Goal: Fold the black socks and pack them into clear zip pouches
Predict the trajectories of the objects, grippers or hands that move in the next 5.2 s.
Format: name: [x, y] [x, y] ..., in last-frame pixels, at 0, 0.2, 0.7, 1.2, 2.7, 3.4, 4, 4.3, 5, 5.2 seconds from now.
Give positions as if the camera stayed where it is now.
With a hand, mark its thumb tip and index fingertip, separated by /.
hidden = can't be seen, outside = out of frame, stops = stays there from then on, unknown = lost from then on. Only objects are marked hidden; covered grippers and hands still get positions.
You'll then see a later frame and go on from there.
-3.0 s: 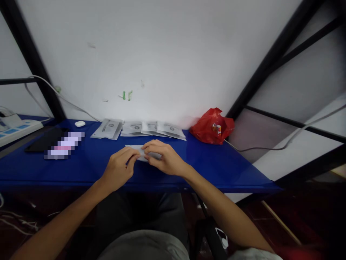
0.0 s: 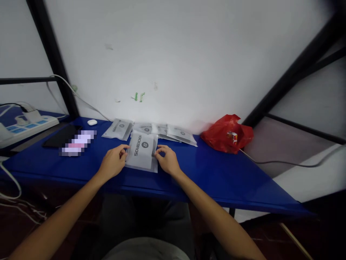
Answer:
frosted zip pouch with black item inside: [142, 151] [134, 142] [124, 128] [121, 123] stops
frosted zip pouch with logo: [181, 134] [181, 134] [181, 134] [181, 134] [182, 134] [167, 153] [152, 152] [151, 152] [147, 152] [152, 153]
left hand: [126, 154]/[130, 149] [117, 145]/[122, 140] [109, 131]/[113, 127] [108, 124]/[110, 121] [150, 131]/[152, 126] [155, 160]/[159, 160] [147, 159]/[149, 158] [144, 157]/[148, 158] [165, 166]/[163, 167] [159, 162]/[157, 162]
right hand: [156, 154]/[155, 156] [147, 146]/[145, 147] [136, 132]/[134, 134] [131, 128]/[130, 129] [181, 139]/[178, 139] [173, 164]/[169, 162] [169, 163]/[166, 162] [171, 163]/[169, 163] [167, 166]/[164, 167] [171, 164]/[168, 165]

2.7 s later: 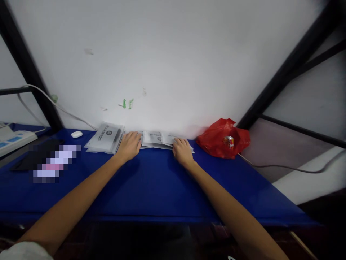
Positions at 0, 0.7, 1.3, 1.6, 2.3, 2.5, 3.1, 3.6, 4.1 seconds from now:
frosted zip pouch with logo: [176, 142] [159, 168] [141, 168] [139, 169] [134, 171] [140, 171] [145, 169] [148, 174] [153, 180]
left hand: [140, 141]/[141, 136] [145, 176]/[150, 176] [135, 177]/[139, 175] [131, 175]/[137, 176] [156, 186]/[154, 185] [149, 181]/[148, 180] [139, 190]/[136, 191] [143, 169]/[139, 164] [140, 160]/[138, 155]
right hand: [174, 147]/[172, 147] [165, 180]/[161, 179] [161, 180]/[158, 179] [163, 180]/[161, 180] [158, 185]/[155, 187] [162, 182]/[159, 184] [174, 162]/[171, 160] [162, 176]/[161, 173] [160, 176]/[157, 169]

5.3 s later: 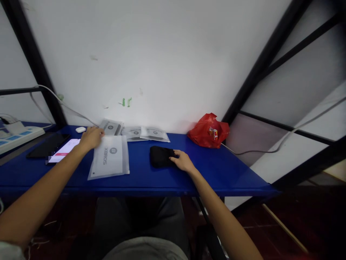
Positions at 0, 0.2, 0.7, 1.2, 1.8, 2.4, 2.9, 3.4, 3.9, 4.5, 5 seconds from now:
frosted zip pouch with logo: [110, 156] [106, 159] [98, 160] stops
black socks: [162, 157] [162, 157] [160, 156] [160, 156] [160, 156] [164, 155] [155, 153] [160, 158] [151, 161] [158, 158] [155, 157]
left hand: [102, 135]/[104, 136] [121, 148]/[120, 143] [139, 151]/[139, 144] [140, 152]/[138, 148] [142, 154]/[140, 149] [164, 157]/[166, 154] [163, 164]/[159, 159] [155, 145]/[154, 147] [145, 158]/[141, 155] [141, 156]/[141, 154] [139, 152]/[139, 150]
right hand: [170, 158]/[167, 156] [171, 158]/[168, 156] [175, 150]/[175, 148] [179, 157]/[182, 152] stops

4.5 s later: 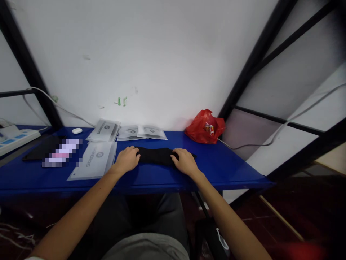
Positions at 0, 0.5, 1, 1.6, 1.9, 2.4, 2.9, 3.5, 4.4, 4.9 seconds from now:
black socks: [155, 156] [153, 155] [152, 149] [153, 164] [151, 153] [148, 151] [147, 152] [147, 152] [150, 157] [150, 155]
left hand: [139, 154]/[138, 152] [136, 151]/[136, 148] [134, 143]/[135, 144] [140, 170]/[138, 166] [139, 158]/[135, 156] [139, 155]/[136, 152] [136, 160]/[135, 155] [135, 157]/[132, 154] [141, 156]/[138, 149] [138, 155]/[137, 149]
right hand: [173, 156]/[172, 153] [168, 153]/[166, 148] [169, 143]/[167, 143] [165, 165]/[168, 163] [168, 156]/[165, 148] [160, 147]/[160, 149] [159, 149]/[158, 144] [163, 152]/[161, 150] [160, 154]/[162, 147] [160, 152]/[161, 147]

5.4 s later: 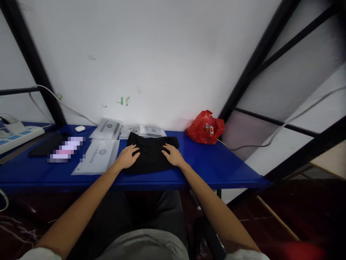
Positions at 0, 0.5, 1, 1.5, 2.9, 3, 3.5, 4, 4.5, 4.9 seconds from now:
left hand: [139, 153]/[139, 149] [139, 153]/[139, 149] [136, 171]/[138, 165] [127, 169]/[131, 170] [127, 162]/[128, 166] [127, 157]/[126, 162] [138, 152]/[137, 145] [136, 156]/[135, 150] [134, 167]/[127, 162] [123, 154]/[121, 153]
right hand: [162, 151]/[162, 146] [164, 150]/[163, 144] [167, 170]/[166, 164] [173, 167]/[169, 166] [172, 164]/[168, 165] [171, 160]/[168, 161] [156, 155]/[155, 148] [170, 153]/[169, 146] [174, 150]/[177, 144] [177, 147]/[178, 142]

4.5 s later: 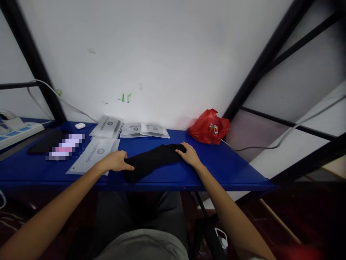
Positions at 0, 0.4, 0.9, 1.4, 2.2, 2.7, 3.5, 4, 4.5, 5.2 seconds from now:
black socks: [153, 160] [149, 156] [155, 156] [149, 153] [151, 154] [148, 153] [156, 152] [154, 154] [156, 154] [157, 153]
left hand: [134, 167]/[127, 161] [123, 154]/[121, 152] [141, 152]/[143, 147] [143, 162]/[142, 153] [151, 162]/[146, 154] [139, 152]/[132, 156] [161, 155]/[161, 151] [155, 163]/[157, 155] [149, 157]/[151, 153] [146, 156]/[149, 153]
right hand: [176, 150]/[179, 143] [180, 147]/[181, 141] [178, 147]/[178, 141] [147, 156]/[147, 144] [158, 153]/[155, 146] [152, 157]/[148, 153] [175, 154]/[174, 150] [161, 162]/[156, 156] [162, 160]/[159, 154] [163, 159]/[161, 152]

